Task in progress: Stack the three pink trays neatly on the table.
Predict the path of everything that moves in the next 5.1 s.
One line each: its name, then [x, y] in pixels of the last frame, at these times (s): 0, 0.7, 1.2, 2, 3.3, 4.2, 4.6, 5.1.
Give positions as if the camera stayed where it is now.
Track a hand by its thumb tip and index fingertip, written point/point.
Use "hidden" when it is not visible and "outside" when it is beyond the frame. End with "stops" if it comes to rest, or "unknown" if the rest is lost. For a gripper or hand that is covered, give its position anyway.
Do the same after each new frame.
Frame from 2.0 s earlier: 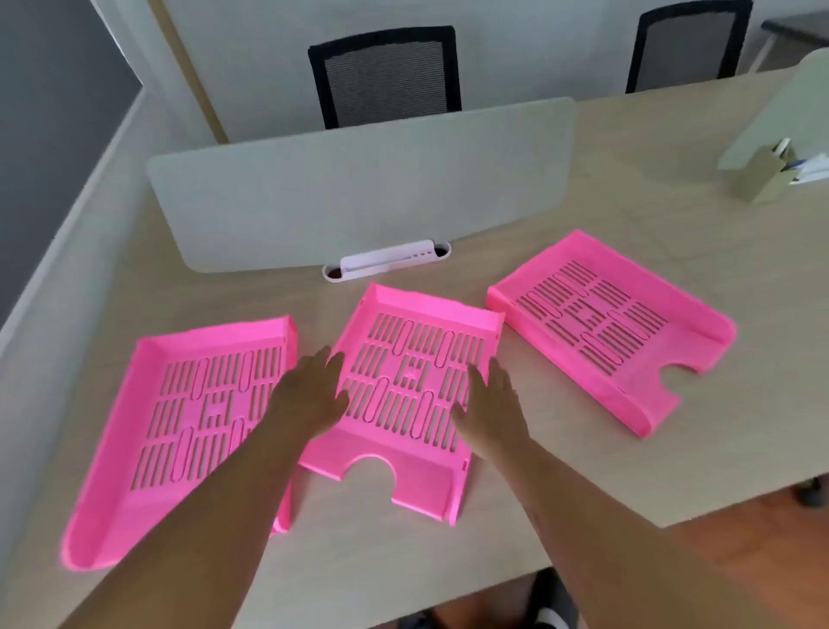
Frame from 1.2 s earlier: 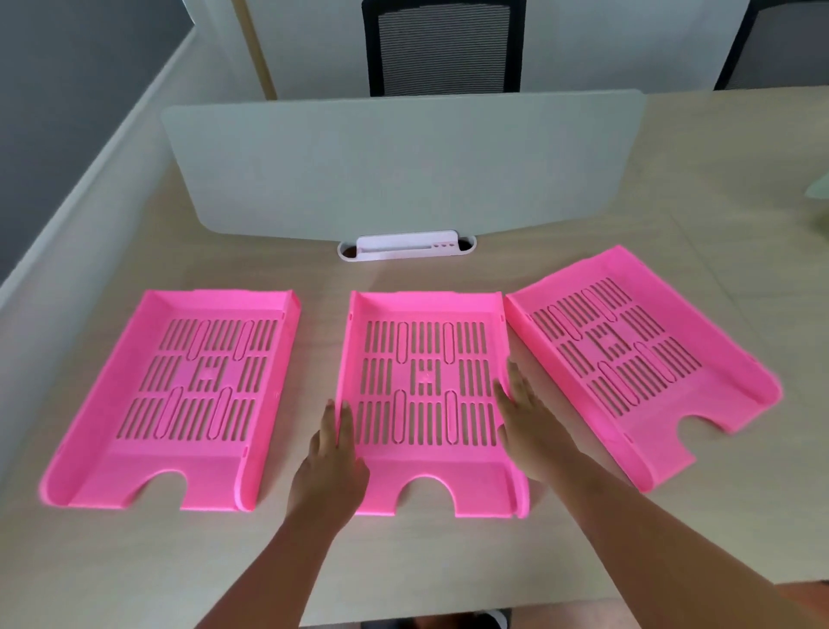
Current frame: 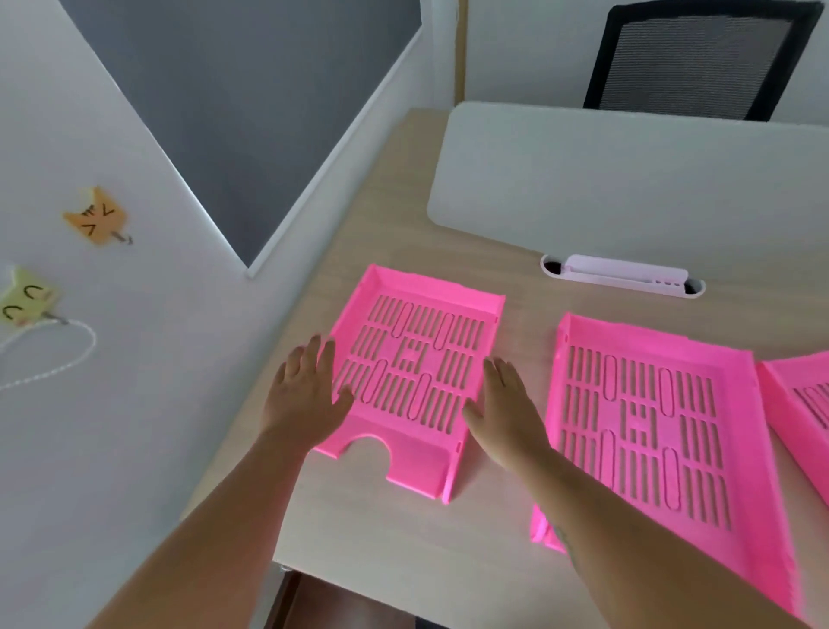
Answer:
pink plastic letter tray: [405, 367] [416, 343] [637, 384] [664, 433] [657, 426] [661, 437] stops
pink plastic letter tray: [810, 409] [810, 409] [810, 409] [810, 409] [810, 409] [810, 409] [810, 449] outside
left hand: [344, 386]/[325, 344] [315, 351]/[318, 348] [521, 402]/[520, 394] [557, 469]/[571, 461] [562, 504]/[570, 458] outside/[815, 393] outside outside
right hand: [468, 396]/[491, 355] [494, 373]/[497, 349] [764, 443]/[753, 407] [795, 504]/[818, 443] [800, 581]/[788, 549] outside outside outside

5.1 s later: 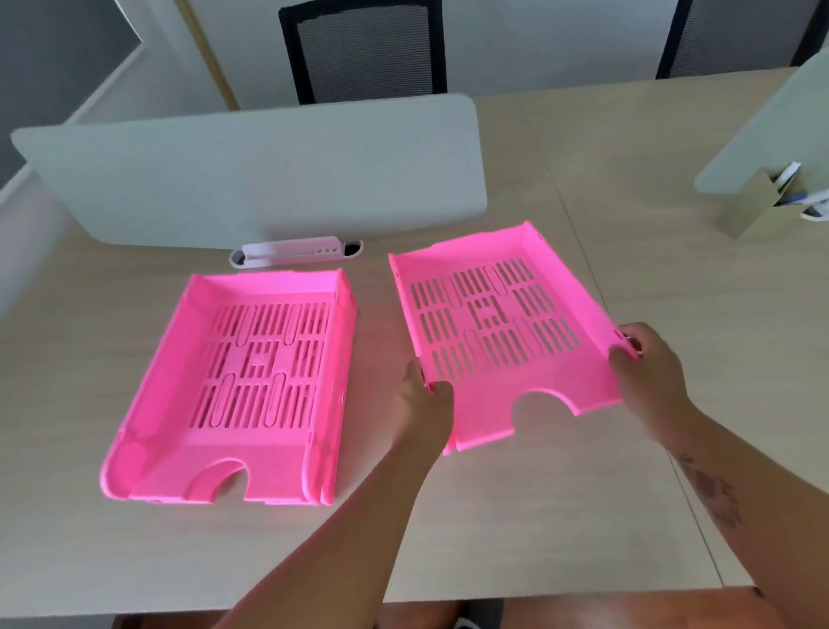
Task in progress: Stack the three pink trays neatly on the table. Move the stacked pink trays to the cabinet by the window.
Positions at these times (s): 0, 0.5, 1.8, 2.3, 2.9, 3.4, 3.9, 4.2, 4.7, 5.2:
pink plastic letter tray: [253, 374] [253, 374] [253, 374] [253, 374] [253, 374] [253, 374] [248, 370] [261, 364] [250, 358] [182, 303]
pink plastic letter tray: [260, 388] [260, 388] [260, 388] [260, 388] [260, 388] [260, 388] [256, 398] [269, 392] [262, 389] [210, 341]
pink plastic letter tray: [495, 324] [288, 304] [232, 353] [230, 349] [222, 352] [223, 353] [218, 355] [233, 347] [215, 336] [106, 265]
left hand: [433, 391]/[439, 365] [155, 366]/[181, 348] [123, 452]/[131, 421] [129, 445]/[141, 423] [122, 453]/[149, 430] [121, 454]/[156, 434] [95, 445]/[143, 421] [140, 444]/[168, 430] [109, 410]/[144, 395] outside/[10, 362]
right hand: [625, 353]/[611, 339] [395, 372]/[385, 362] [295, 442]/[312, 421] [292, 438]/[315, 415] [243, 458]/[316, 422] [249, 463]/[309, 429] [258, 447]/[304, 414] [271, 443]/[307, 418] [265, 412]/[298, 384] [234, 337]/[244, 317]

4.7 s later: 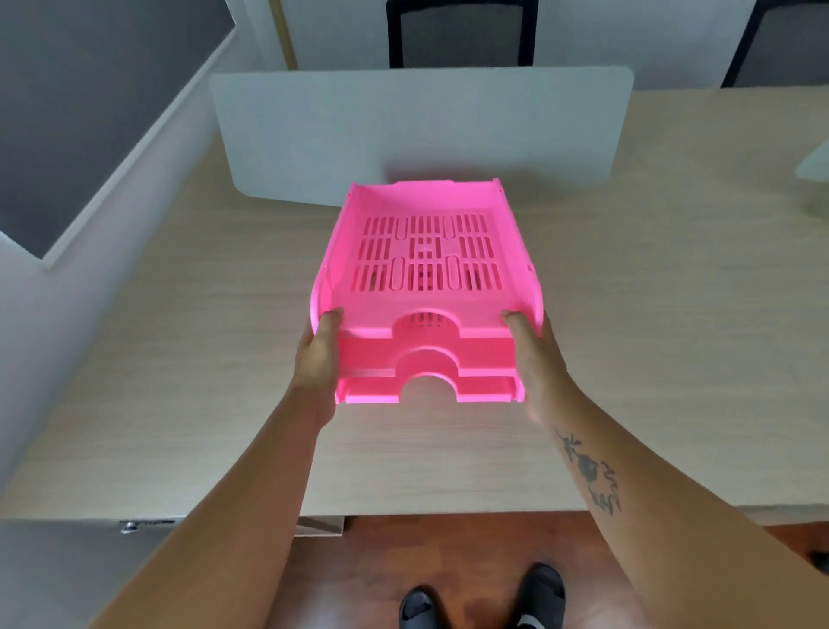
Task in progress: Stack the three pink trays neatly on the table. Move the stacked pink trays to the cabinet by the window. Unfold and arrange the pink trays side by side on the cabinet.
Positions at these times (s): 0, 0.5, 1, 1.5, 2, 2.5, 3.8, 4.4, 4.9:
pink plastic letter tray: [426, 292] [436, 216] outside hidden hidden hidden hidden hidden hidden
pink plastic letter tray: [427, 324] [439, 260] outside hidden hidden hidden hidden hidden hidden
pink plastic letter tray: [426, 258] [433, 158] hidden hidden hidden hidden hidden hidden hidden
left hand: [341, 315]/[350, 313] [317, 233]/[327, 242] unknown
right hand: [501, 316]/[503, 304] [553, 220]/[534, 214] [217, 519]/[176, 458] unknown

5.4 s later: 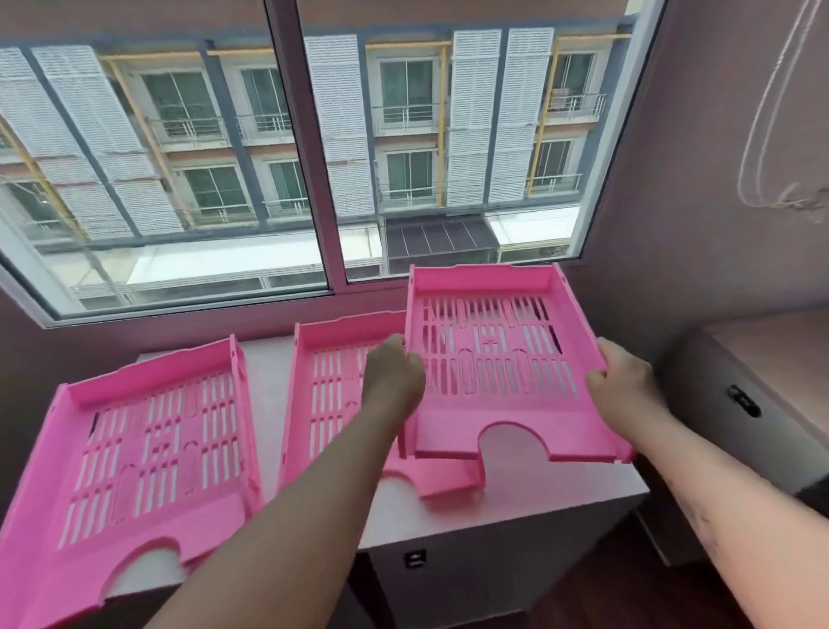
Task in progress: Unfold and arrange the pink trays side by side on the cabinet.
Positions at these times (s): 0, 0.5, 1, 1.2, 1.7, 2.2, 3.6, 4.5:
pink plastic letter tray: [499, 357] [555, 382] [553, 383] [541, 378] [509, 357] stops
pink plastic letter tray: [363, 399] [363, 399] [375, 402] [375, 398] [358, 383] stops
pink plastic letter tray: [149, 463] [149, 463] [149, 463] [149, 463] [149, 463] [149, 463] [186, 399] [192, 401]
left hand: [403, 355]/[406, 360] [482, 383]/[470, 369] [455, 446]/[433, 419] [453, 443]/[431, 413] [437, 421]/[417, 393] [302, 412]/[286, 394] [285, 418]/[256, 393] [275, 438]/[253, 420]
right hand: [605, 370]/[586, 364] [664, 388]/[650, 359] [556, 428]/[545, 391] [517, 433]/[511, 396] [488, 404]/[484, 370] [392, 396]/[391, 359] [415, 401]/[430, 356] [441, 413]/[458, 388]

